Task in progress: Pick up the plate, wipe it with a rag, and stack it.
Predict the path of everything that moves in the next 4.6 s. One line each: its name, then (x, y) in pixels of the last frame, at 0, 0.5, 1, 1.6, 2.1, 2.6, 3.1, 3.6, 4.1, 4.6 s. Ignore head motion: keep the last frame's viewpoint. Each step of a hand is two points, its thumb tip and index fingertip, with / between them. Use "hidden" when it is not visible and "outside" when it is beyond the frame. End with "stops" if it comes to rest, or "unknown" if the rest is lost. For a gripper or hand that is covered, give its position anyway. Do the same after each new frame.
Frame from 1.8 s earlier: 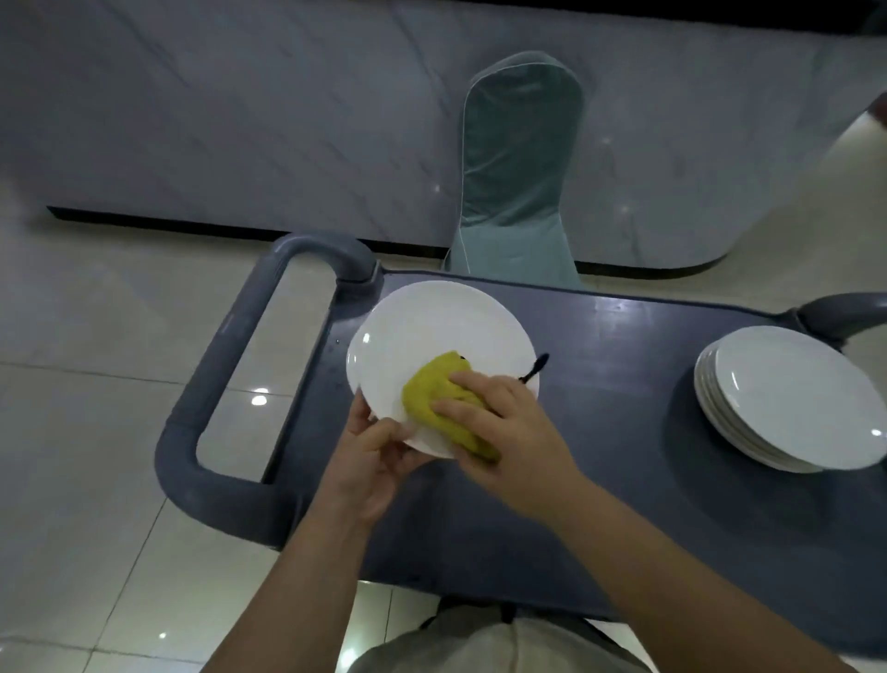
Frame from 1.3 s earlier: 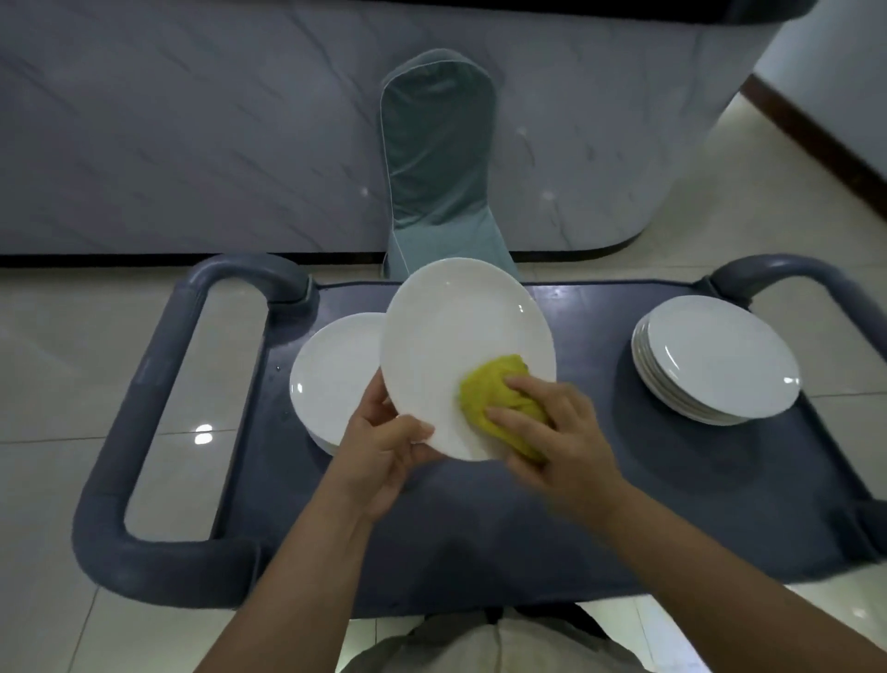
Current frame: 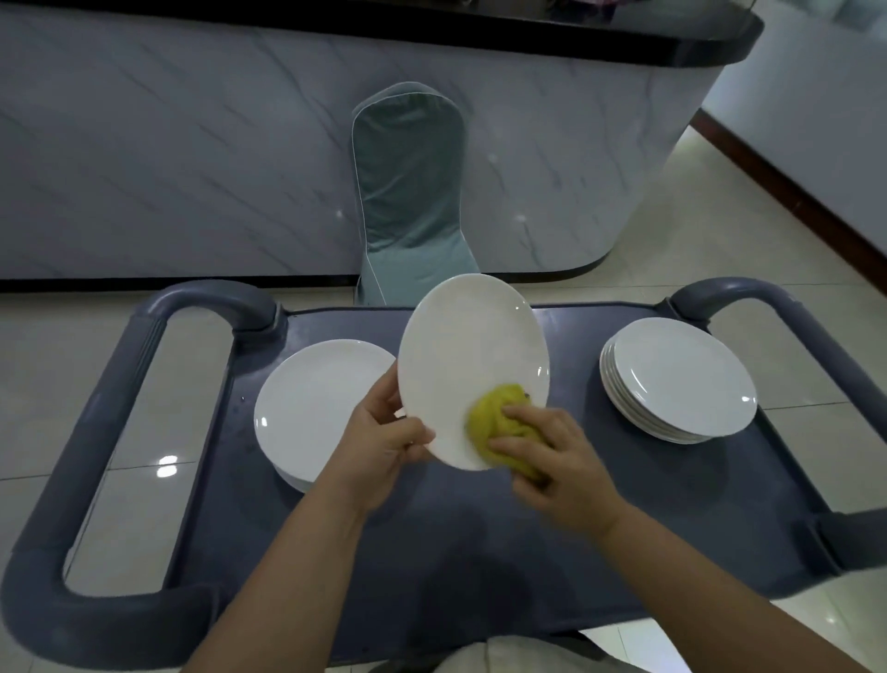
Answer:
white round plate: (473, 370) (526, 374) (514, 384) (511, 383) (504, 391) (505, 389) (534, 366) (533, 392) (546, 399) (536, 392)
yellow rag with black trim: (502, 427) (572, 384) (627, 388) (576, 382) (555, 362) (561, 371) (595, 378) (572, 384) (590, 410) (596, 416)
left hand: (431, 437)/(435, 359) (482, 441)/(491, 358) (450, 351)/(467, 344) (503, 324)/(489, 336) (507, 334)/(486, 344) (499, 339)/(495, 347) (525, 311)/(517, 326) (542, 339)/(527, 349) (543, 348)/(531, 345) (476, 324)/(486, 342)
right hand: (513, 457)/(493, 436) (577, 414)/(564, 387) (621, 390)/(625, 349) (544, 341)/(553, 314) (536, 360)/(540, 290) (549, 374)/(548, 332) (581, 348)/(588, 329) (554, 361)/(557, 347) (582, 359)/(594, 364) (594, 361)/(605, 367)

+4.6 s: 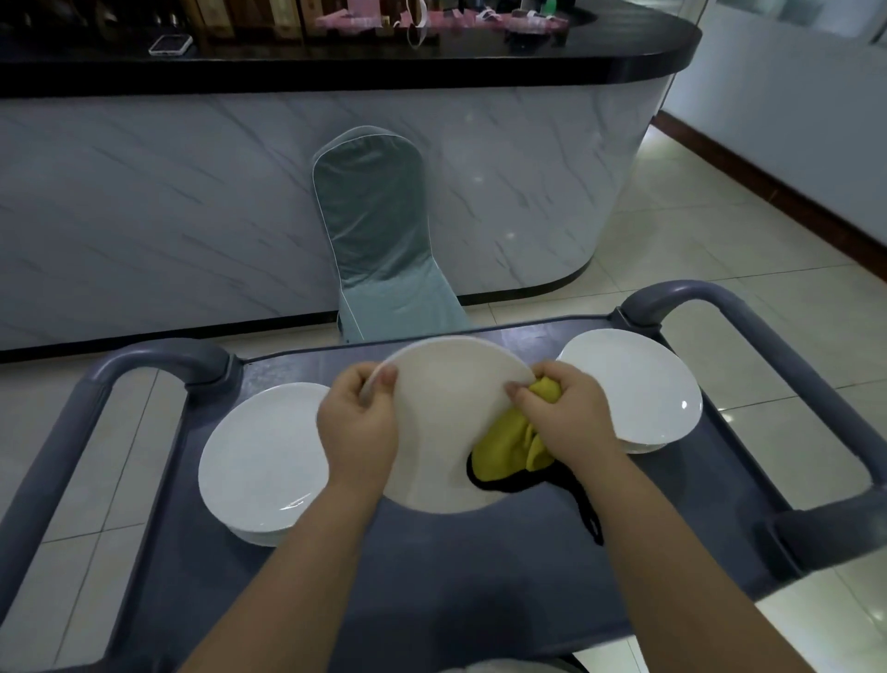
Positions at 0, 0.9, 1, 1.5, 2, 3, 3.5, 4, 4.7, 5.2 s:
white round plate: (450, 423) (473, 435) (463, 401) (467, 430) (479, 440) (444, 427) (435, 430) (454, 448) (494, 471) (475, 493)
yellow rag with black trim: (516, 440) (508, 425) (509, 397) (498, 423) (529, 453) (501, 450) (432, 425) (442, 455) (550, 416) (440, 432)
left hand: (383, 363)/(392, 380) (476, 372)/(465, 380) (473, 337)/(464, 344) (471, 382)/(464, 388) (454, 394)/(449, 387) (406, 438)/(411, 426) (409, 455)/(415, 425) (420, 474)/(424, 442) (468, 522)/(460, 466) (455, 520)/(447, 471)
right hand: (510, 385)/(520, 391) (487, 381)/(500, 381) (487, 351)/(498, 348) (493, 388)/(495, 387) (521, 404)/(536, 414) (502, 443)/(491, 434) (400, 443)/(416, 381) (439, 488)/(428, 435) (535, 404)/(548, 379) (431, 453)/(425, 416)

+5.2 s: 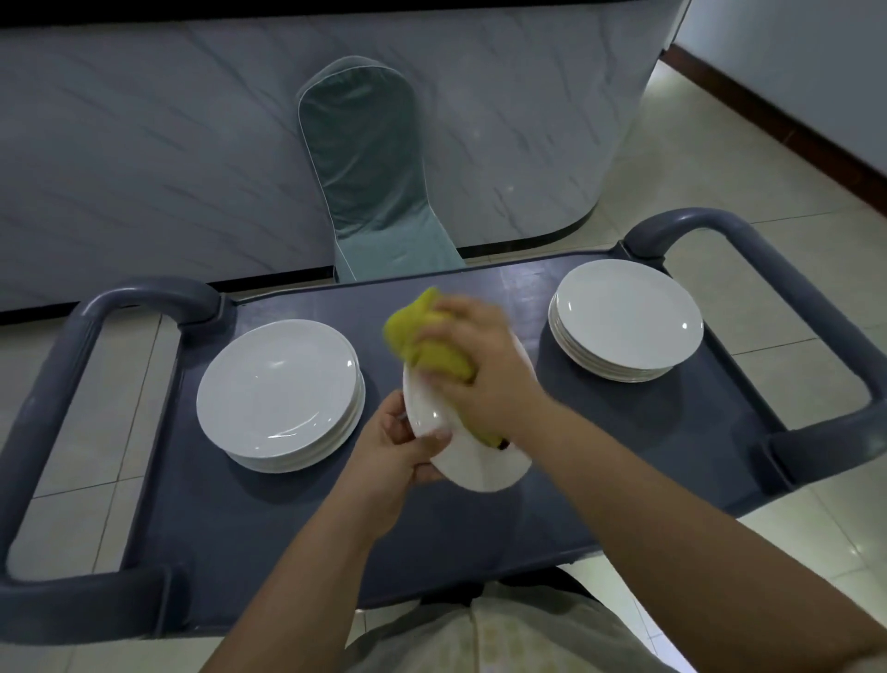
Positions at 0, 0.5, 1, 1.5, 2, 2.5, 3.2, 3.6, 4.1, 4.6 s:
white round plate: (470, 409) (427, 355) (435, 350) (432, 358) (438, 361) (447, 319) (475, 333) (480, 317) (549, 306) (613, 283)
yellow rag with black trim: (434, 350) (530, 383) (461, 424) (528, 386) (508, 374) (530, 328) (437, 297) (546, 335) (689, 381) (802, 374)
left hand: (450, 433)/(442, 390) (415, 398)/(401, 364) (419, 385)/(415, 357) (398, 398)/(396, 361) (398, 407)/(396, 363) (406, 367)/(407, 320) (445, 354)/(441, 313) (440, 335)/(435, 304) (532, 292)/(529, 268) (648, 300)/(680, 274)
right hand: (425, 370)/(419, 334) (512, 376)/(516, 349) (460, 456)/(445, 428) (520, 376)/(517, 349) (498, 379)/(494, 358) (521, 319)/(520, 295) (430, 323)/(420, 298) (544, 314)/(547, 292) (677, 371)/(694, 339) (789, 357)/(807, 331)

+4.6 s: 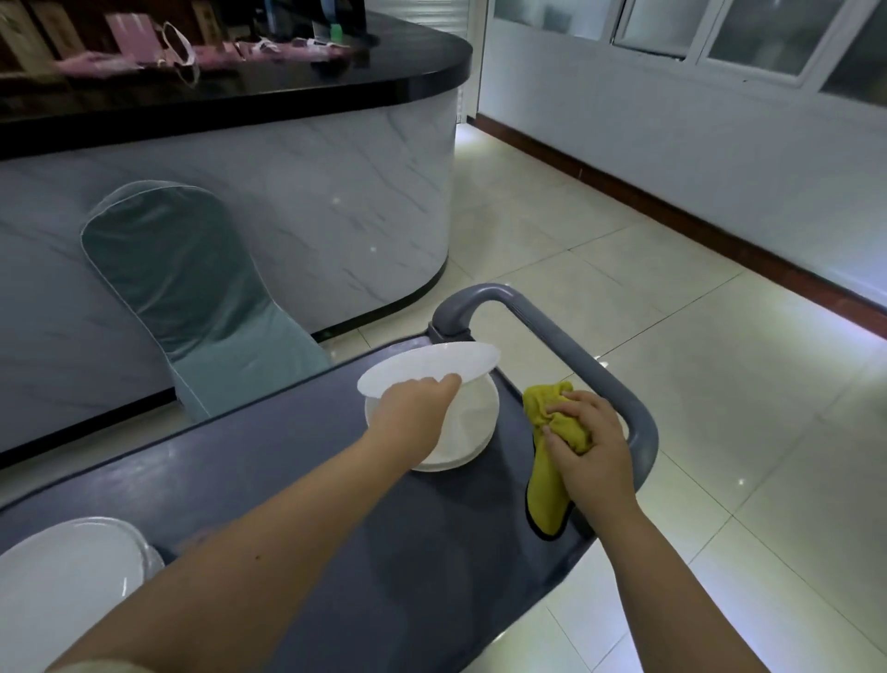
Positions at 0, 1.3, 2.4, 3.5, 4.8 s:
white round plate: (428, 368) (443, 393) stops
white round plate: (62, 597) (62, 597) outside (123, 652) (241, 525)
yellow rag with black trim: (553, 447) (190, 588) (139, 607) outside (213, 617)
left hand: (427, 404)/(448, 373) outside outside outside outside/(183, 599)
right hand: (543, 431)/(544, 409) (196, 605)/(162, 595) (130, 607)/(107, 590) outside (238, 653)/(203, 636)

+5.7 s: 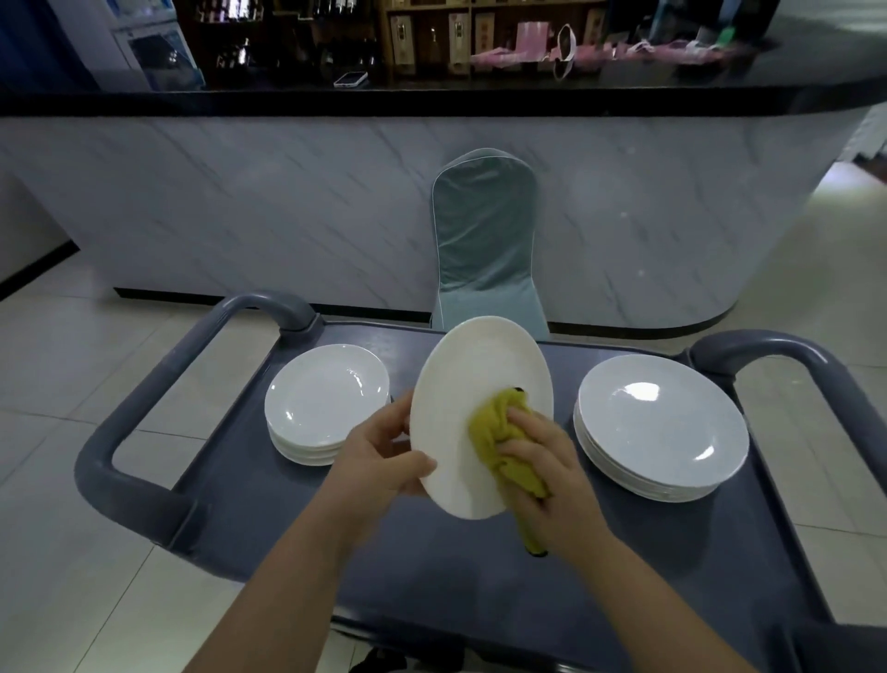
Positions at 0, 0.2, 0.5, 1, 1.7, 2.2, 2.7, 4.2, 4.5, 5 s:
white round plate: (481, 416) (478, 425) (474, 486) (445, 413) (442, 405) (455, 425) (457, 407) (471, 445) (486, 436) (449, 366)
yellow rag with black trim: (507, 447) (552, 392) (460, 397) (514, 416) (498, 386) (499, 382) (509, 378) (514, 418) (514, 404) (509, 350)
left hand: (429, 466)/(440, 390) (421, 404)/(441, 392) (430, 400)/(435, 421) (416, 354)/(425, 357) (408, 346)/(420, 341) (427, 360)/(435, 357) (428, 346)/(436, 341) (412, 378)/(426, 384) (492, 384)/(479, 390) (394, 328)/(398, 336)
right hand: (503, 468)/(497, 444) (550, 390)/(561, 363) (446, 399)/(445, 345) (491, 384)/(499, 356) (471, 365)/(479, 338) (485, 387)/(485, 308) (484, 369)/(494, 325) (499, 409)/(516, 374) (501, 397)/(506, 365) (490, 342)/(513, 304)

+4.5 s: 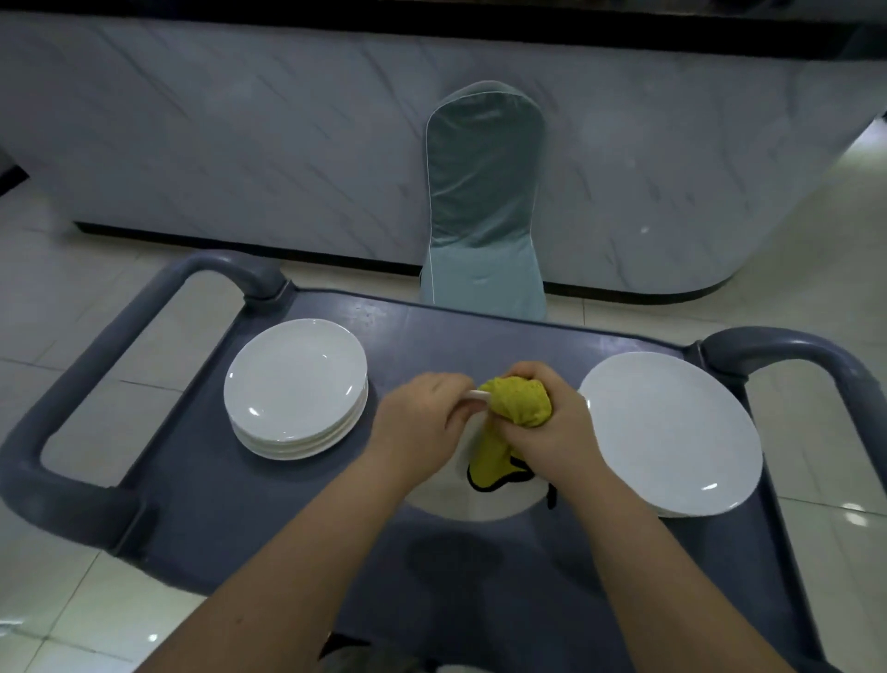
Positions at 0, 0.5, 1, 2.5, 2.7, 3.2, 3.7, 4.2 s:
white round plate: (470, 461) (430, 377) (439, 416) (395, 417) (398, 413) (382, 370) (371, 406) (380, 413)
yellow rag with black trim: (506, 426) (504, 363) (483, 380) (432, 441) (437, 479) (372, 414) (386, 422) (421, 428)
left hand: (480, 399)/(466, 399) (367, 323)/(371, 332) (455, 356)/(437, 365) (364, 384)/(386, 416) (354, 406)/(365, 401) (335, 397)/(354, 372) (322, 427)/(342, 393) (334, 442)/(359, 409)
right hand: (491, 415)/(499, 380) (482, 352)/(513, 305) (464, 383)/(467, 340) (430, 426)/(427, 409) (432, 478)/(427, 443) (362, 430)/(368, 391) (372, 426)/(388, 392) (407, 436)/(426, 395)

